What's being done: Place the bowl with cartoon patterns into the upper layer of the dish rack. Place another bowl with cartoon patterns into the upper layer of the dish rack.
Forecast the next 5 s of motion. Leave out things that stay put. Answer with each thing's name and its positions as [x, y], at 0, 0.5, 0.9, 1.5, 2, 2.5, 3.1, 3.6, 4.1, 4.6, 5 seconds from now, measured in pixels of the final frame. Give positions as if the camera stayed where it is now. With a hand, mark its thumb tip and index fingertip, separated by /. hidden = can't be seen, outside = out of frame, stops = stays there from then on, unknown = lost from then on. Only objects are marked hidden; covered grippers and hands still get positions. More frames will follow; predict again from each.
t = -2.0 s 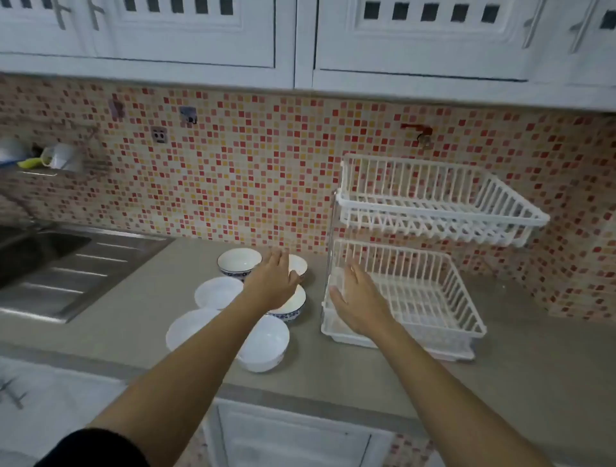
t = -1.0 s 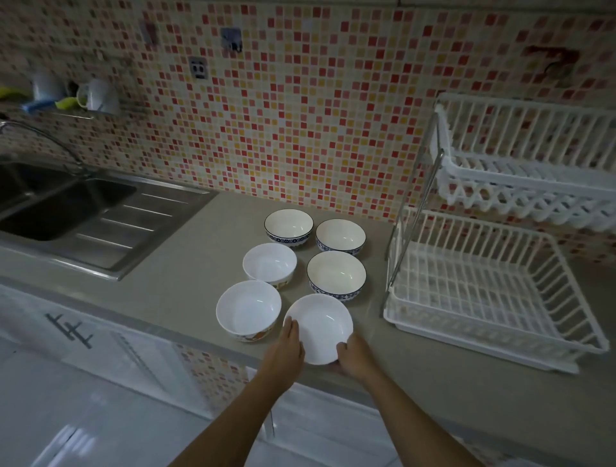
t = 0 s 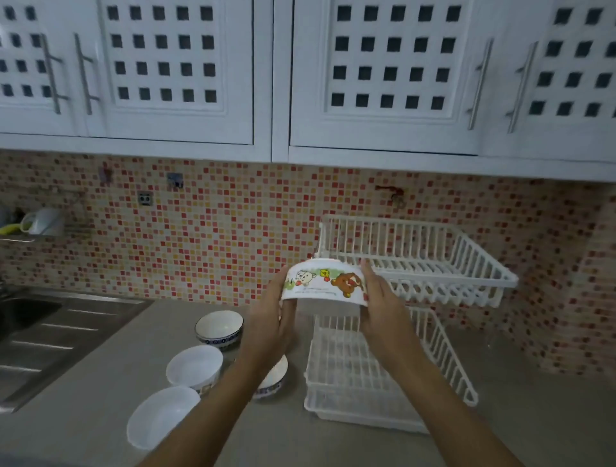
white bowl with colorful cartoon band: [324, 286] [379, 218] [368, 237] [363, 252] [356, 260] stops
white bowl with colorful cartoon band: [160, 417] [160, 417] [160, 417] [160, 417] [160, 417] [160, 417] [165, 419] [199, 281] [320, 204] [384, 213] [380, 215]
left hand: [296, 288]/[288, 262] [372, 225]/[372, 199] [362, 249]/[359, 227] [357, 265]/[356, 239] [333, 219]/[326, 209] [203, 315]/[196, 306] [133, 422]/[129, 414] [172, 277]/[174, 271] [291, 210]/[292, 202] [379, 194]/[383, 160] [362, 212]/[366, 188]
right hand: [360, 300]/[364, 257] [397, 233]/[400, 198] [372, 254]/[374, 225] [370, 268]/[369, 239] [343, 227]/[346, 212] [218, 334]/[233, 318] [185, 426]/[198, 418] [225, 291]/[232, 284] [338, 212]/[350, 200] [382, 222]/[399, 192] [388, 241]/[392, 203]

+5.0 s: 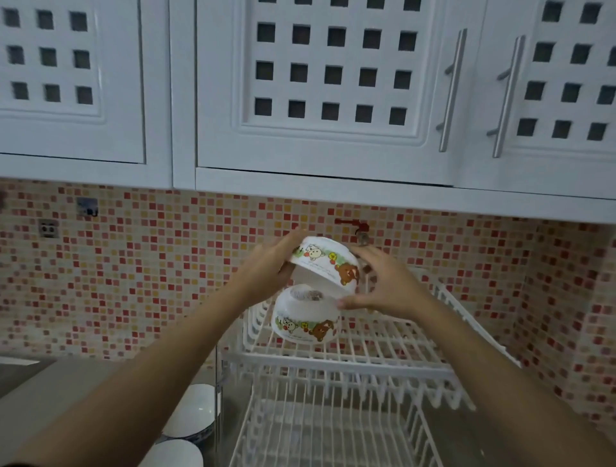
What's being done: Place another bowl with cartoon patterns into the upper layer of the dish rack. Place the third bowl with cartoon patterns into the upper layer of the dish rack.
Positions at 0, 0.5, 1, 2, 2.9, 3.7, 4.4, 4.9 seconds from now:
white bowl with colorful cartoon band: [324, 266] [309, 295] [308, 309] [293, 310] stops
white bowl with small cartoon figures: outside outside outside outside [44, 441] [220, 246] [314, 264] [301, 288]
left hand: [301, 259]/[307, 226] [288, 323]/[298, 275] [280, 337]/[300, 283] [12, 406]/[12, 393] outside [178, 238]/[181, 224] [282, 225]/[293, 207] [287, 321]/[292, 268]
right hand: [333, 307]/[343, 247] [328, 335]/[320, 278] [332, 339]/[318, 286] [66, 409]/[100, 384] [87, 419]/[106, 404] [244, 229]/[264, 232] [316, 295]/[341, 238] [305, 336]/[304, 268]

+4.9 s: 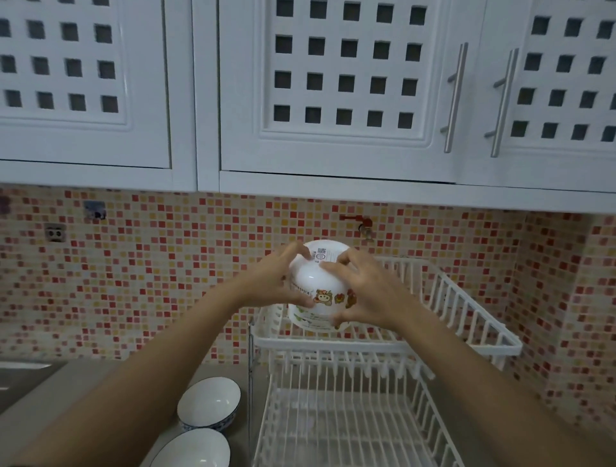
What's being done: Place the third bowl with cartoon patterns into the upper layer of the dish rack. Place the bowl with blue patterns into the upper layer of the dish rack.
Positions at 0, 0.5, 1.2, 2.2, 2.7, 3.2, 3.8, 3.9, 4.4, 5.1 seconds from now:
white bowl with small cartoon figures: [322, 279] [325, 299] [324, 302] stops
blue floral bowl: [193, 451] [193, 451] [193, 451] outside [182, 463] [141, 359] [289, 244] [345, 241] [442, 258] [419, 285]
left hand: [314, 308]/[314, 261] [309, 334]/[310, 299] [298, 307]/[301, 266] outside outside [87, 353]/[106, 342] [242, 245]/[256, 240] [292, 244]/[304, 237] [410, 212]/[427, 240] [427, 309]/[410, 269]
right hand: [331, 322]/[325, 261] [347, 327]/[344, 297] [336, 302]/[333, 267] outside outside [164, 375]/[173, 344] [326, 253]/[325, 230] [377, 255]/[369, 237] [477, 257]/[466, 228] [442, 319]/[423, 250]

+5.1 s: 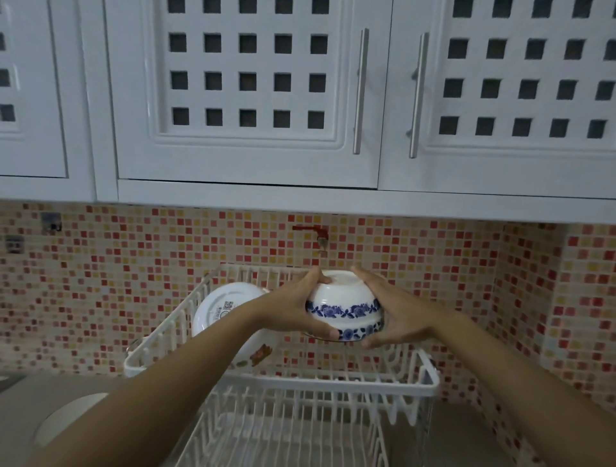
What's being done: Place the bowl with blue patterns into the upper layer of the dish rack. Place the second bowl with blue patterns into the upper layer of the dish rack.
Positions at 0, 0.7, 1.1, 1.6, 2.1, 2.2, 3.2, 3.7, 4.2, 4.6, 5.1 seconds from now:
blue floral bowl: [344, 306] [340, 330] [343, 331] [333, 346] stops
bowl with blue geometric band: [32, 425] [32, 425] [32, 425] [32, 425] [32, 425] [32, 425] [62, 391] [60, 323] [181, 278] [304, 278] [353, 260]
left hand: [337, 335]/[329, 288] [335, 366]/[328, 306] [334, 356]/[331, 294] [181, 275]/[177, 254] outside [2, 368]/outside [13, 413]/[25, 403] [2, 334]/[24, 310] [112, 257]/[128, 239] [247, 224]/[260, 229] [311, 258]/[320, 224]
right hand: [356, 348]/[349, 266] [357, 365]/[343, 291] [358, 357]/[345, 286] [186, 293]/[220, 259] [35, 344]/[82, 318] [50, 368]/[88, 348] [92, 387]/[107, 367] [90, 327]/[85, 330] [205, 276]/[202, 284] [326, 248]/[319, 246] [376, 298]/[376, 244]

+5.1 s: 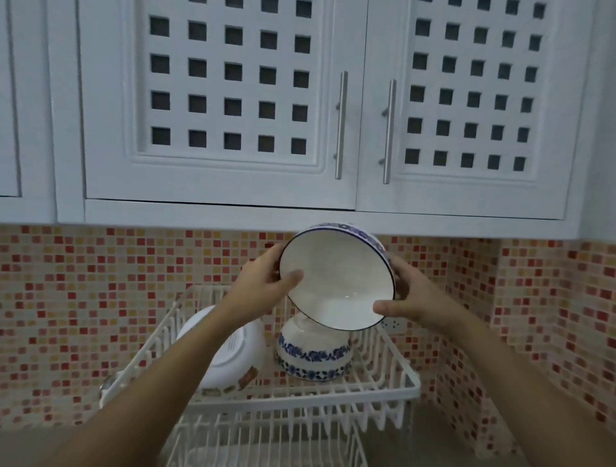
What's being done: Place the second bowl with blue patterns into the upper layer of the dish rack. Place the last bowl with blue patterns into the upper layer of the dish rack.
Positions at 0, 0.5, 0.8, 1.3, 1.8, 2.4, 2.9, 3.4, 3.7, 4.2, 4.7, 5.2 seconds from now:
bowl with blue geometric band: [337, 276] [325, 303] [320, 317] [319, 336] [316, 335] [312, 339] stops
blue floral bowl: outside outside outside outside outside outside outside outside outside outside [56, 291] [262, 268]
left hand: [301, 277]/[307, 244] [295, 331]/[314, 279] [293, 344]/[308, 300] [292, 365]/[308, 312] [284, 334]/[298, 289] [51, 285]/[57, 259] outside outside outside outside [22, 300]/[52, 273] [234, 292]/[235, 271]
right hand: [368, 312]/[362, 262] [346, 333]/[332, 279] [342, 351]/[325, 296] [347, 364]/[329, 316] [334, 349]/[326, 302] [85, 296]/[120, 267] [53, 419]/[99, 388] outside outside [44, 398]/[75, 370] [124, 308]/[143, 286] [301, 255]/[291, 266]

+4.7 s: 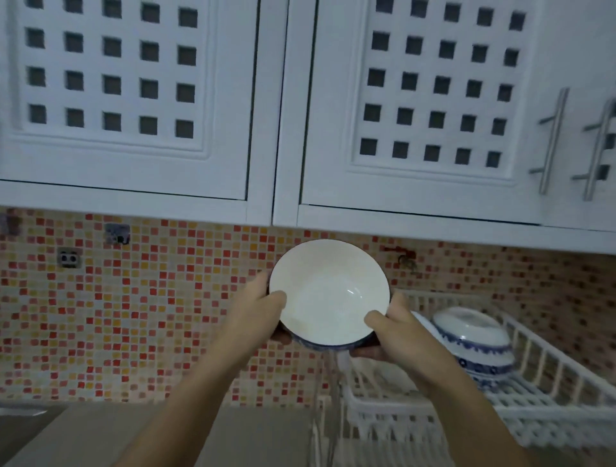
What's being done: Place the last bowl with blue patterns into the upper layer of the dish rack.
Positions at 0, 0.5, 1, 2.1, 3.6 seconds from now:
blue floral bowl: [329, 295] [499, 283] [552, 326] [504, 349] [536, 361]
left hand: [279, 299]/[295, 274] [462, 303]/[458, 283] [559, 296]/[532, 266] [508, 389]/[493, 346] [522, 374]/[490, 323]
right hand: [365, 311]/[371, 291] [552, 273]/[509, 281] [581, 378]/[555, 296] [540, 387]/[509, 338] [571, 362]/[548, 307]

